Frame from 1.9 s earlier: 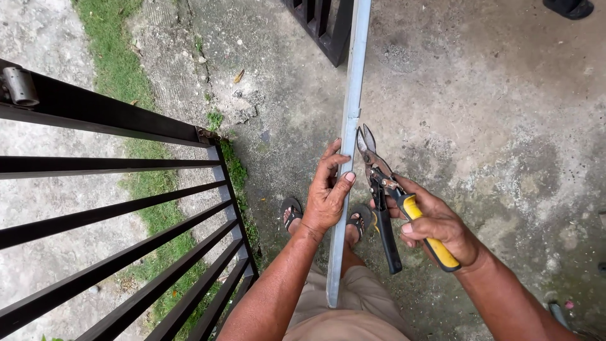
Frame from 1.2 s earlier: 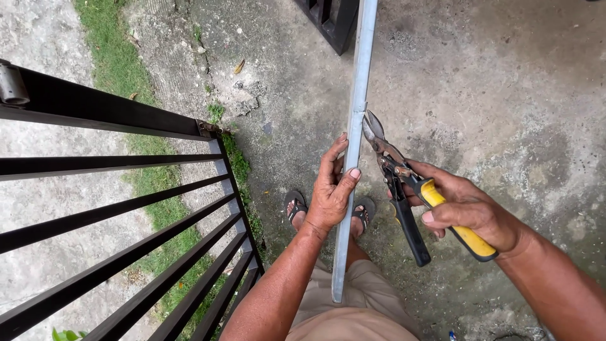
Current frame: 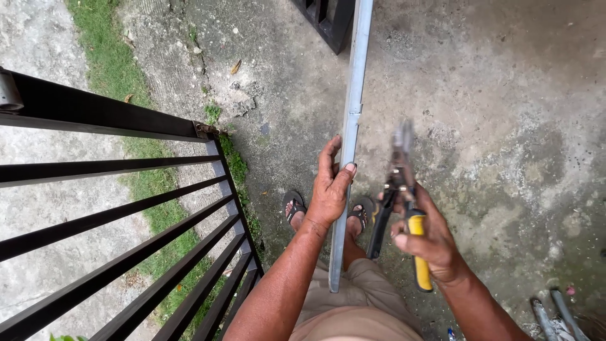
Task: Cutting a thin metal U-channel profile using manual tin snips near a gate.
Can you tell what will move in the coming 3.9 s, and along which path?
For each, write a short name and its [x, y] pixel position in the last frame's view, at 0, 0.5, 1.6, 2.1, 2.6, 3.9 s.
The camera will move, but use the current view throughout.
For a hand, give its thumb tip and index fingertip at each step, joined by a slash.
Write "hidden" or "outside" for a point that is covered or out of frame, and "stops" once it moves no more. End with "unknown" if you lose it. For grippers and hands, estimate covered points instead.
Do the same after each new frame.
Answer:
long gray metal U-channel: [350, 138] [348, 138] [351, 104] [341, 109] [338, 113] [328, 113]
yellow and black tin snips: [401, 194] [393, 217] [355, 242] [342, 246] [342, 247] [350, 235]
left hand: [350, 168]/[339, 139] [364, 151]/[347, 127] [355, 112]/[353, 124] [341, 118]/[340, 131] [341, 122]/[341, 130] [337, 125]/[328, 129]
right hand: [400, 243]/[400, 180] [399, 259]/[384, 214] [348, 270]/[342, 213] [332, 274]/[323, 222] [333, 276]/[324, 221] [350, 260]/[338, 223]

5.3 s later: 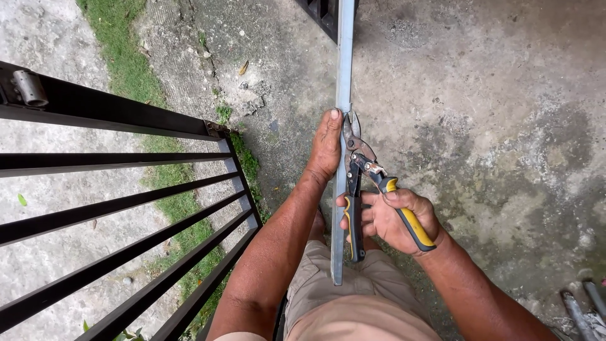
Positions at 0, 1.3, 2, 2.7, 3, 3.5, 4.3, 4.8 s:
long gray metal U-channel: [343, 133] [343, 109] [343, 124] [345, 121] [344, 124] [343, 122] [340, 128] [339, 129]
yellow and black tin snips: [366, 180] [361, 176] [382, 184] [389, 175] [409, 164] [407, 166] [375, 185] [372, 183]
left hand: [338, 112]/[349, 123] [336, 119]/[347, 118] [351, 132]/[348, 115] [353, 130]/[347, 110] [358, 130]/[347, 108] [356, 129]/[345, 107] [357, 136]/[338, 110] [357, 135]/[337, 110]
right hand: [391, 198]/[347, 191] [387, 183]/[354, 168] [382, 211]/[373, 164] [386, 205]/[382, 153] [405, 189]/[395, 140] [411, 193]/[400, 142] [385, 204]/[367, 177] [389, 199]/[366, 174]

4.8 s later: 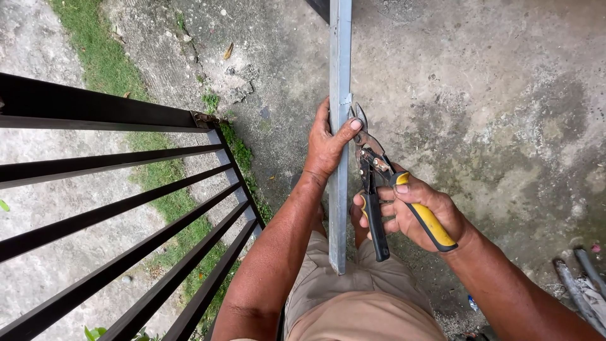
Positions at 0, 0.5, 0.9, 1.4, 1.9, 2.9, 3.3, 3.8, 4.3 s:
long gray metal U-channel: [339, 117] [340, 115] [339, 115] [340, 114] [341, 113] [351, 119] [356, 120] stops
yellow and black tin snips: [381, 175] [380, 172] [377, 171] [373, 173] [370, 169] [371, 169] [373, 166] [379, 168] [382, 163]
left hand: [360, 123]/[336, 96] [358, 120]/[340, 100] [356, 116]/[344, 112] [356, 116]/[343, 105] [352, 112]/[339, 100] [393, 127]/[337, 93] [384, 130]/[341, 93] [388, 129]/[347, 93] [363, 136]/[347, 103]
right hand: [400, 193]/[373, 166] [397, 188]/[370, 166] [378, 190]/[363, 161] [363, 193]/[363, 153] [358, 190]/[362, 151] [359, 188]/[369, 149] [361, 185]/[377, 152] [360, 199]/[369, 163] [369, 196]/[372, 158]

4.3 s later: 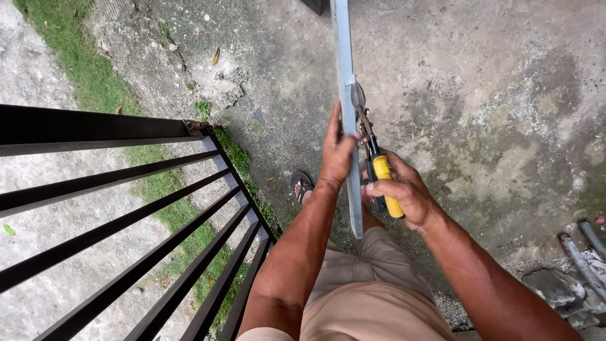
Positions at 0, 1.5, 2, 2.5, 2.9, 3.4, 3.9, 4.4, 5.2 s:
left hand: [354, 130]/[335, 99] [357, 141]/[331, 108] [361, 140]/[330, 108] [360, 143]/[331, 111] [363, 141]/[331, 107] [362, 139]/[333, 109] [360, 144]/[334, 107] stops
right hand: [365, 190]/[365, 152] [353, 185]/[361, 152] [362, 187]/[362, 154] [364, 175]/[365, 150] [362, 182]/[360, 161] [369, 186]/[368, 163] [371, 177]/[367, 160] [374, 172]/[369, 159] [370, 167]/[369, 152]

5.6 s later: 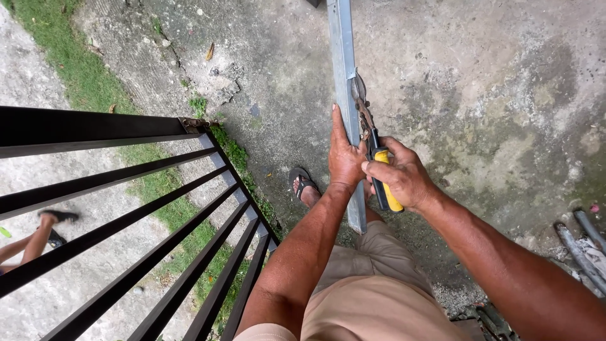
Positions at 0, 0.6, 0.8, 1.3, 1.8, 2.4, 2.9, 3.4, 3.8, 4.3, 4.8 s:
long gray metal U-channel: [347, 114] [350, 117] [349, 117] [354, 122] [356, 123] [361, 124] [360, 123] [359, 121] [355, 122] [359, 124] [363, 126]
yellow and black tin snips: [375, 147] [397, 175] [413, 168] [418, 157] [396, 126] [388, 136] [381, 129] [382, 127] [389, 129] [387, 150] [426, 174]
left hand: [363, 140]/[333, 103] [365, 129]/[336, 105] [365, 130]/[337, 107] [381, 145]/[344, 117] [388, 157]/[355, 114] [385, 163]/[358, 116] [384, 157]/[357, 115] [383, 149]/[358, 116] [378, 162]/[354, 123] [394, 161]/[361, 122] [392, 156]/[374, 132]
right hand: [364, 166]/[364, 148] [392, 190]/[398, 175] [423, 171]/[409, 171] [407, 183]/[415, 171] [394, 136]/[396, 134] [386, 166]/[388, 135] [372, 145]/[383, 122] [373, 138]/[386, 127] [389, 138]/[385, 125] [391, 175]/[378, 132] [427, 200]/[412, 155]

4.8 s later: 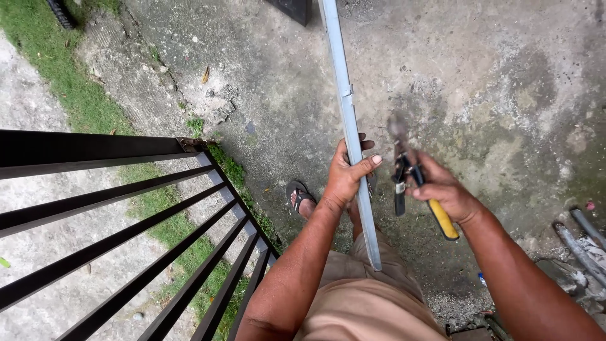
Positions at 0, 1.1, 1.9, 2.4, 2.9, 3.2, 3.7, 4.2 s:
yellow and black tin snips: [411, 172] [387, 193] [393, 156] [393, 152] [393, 150] [395, 144] [393, 149] [375, 157]
left hand: [379, 159]/[362, 138] [383, 164]/[368, 148] [363, 145]/[361, 138] [362, 145]/[362, 142] [362, 144]/[363, 141] [363, 146]/[363, 143] [371, 146]/[365, 139] [359, 142]/[359, 132]
right hand: [414, 197]/[397, 156] [395, 227]/[379, 191] [418, 196]/[388, 154] [419, 195]/[387, 151] [423, 189]/[388, 149] [423, 178]/[388, 156] [402, 184]/[384, 153] [369, 192]/[376, 145]

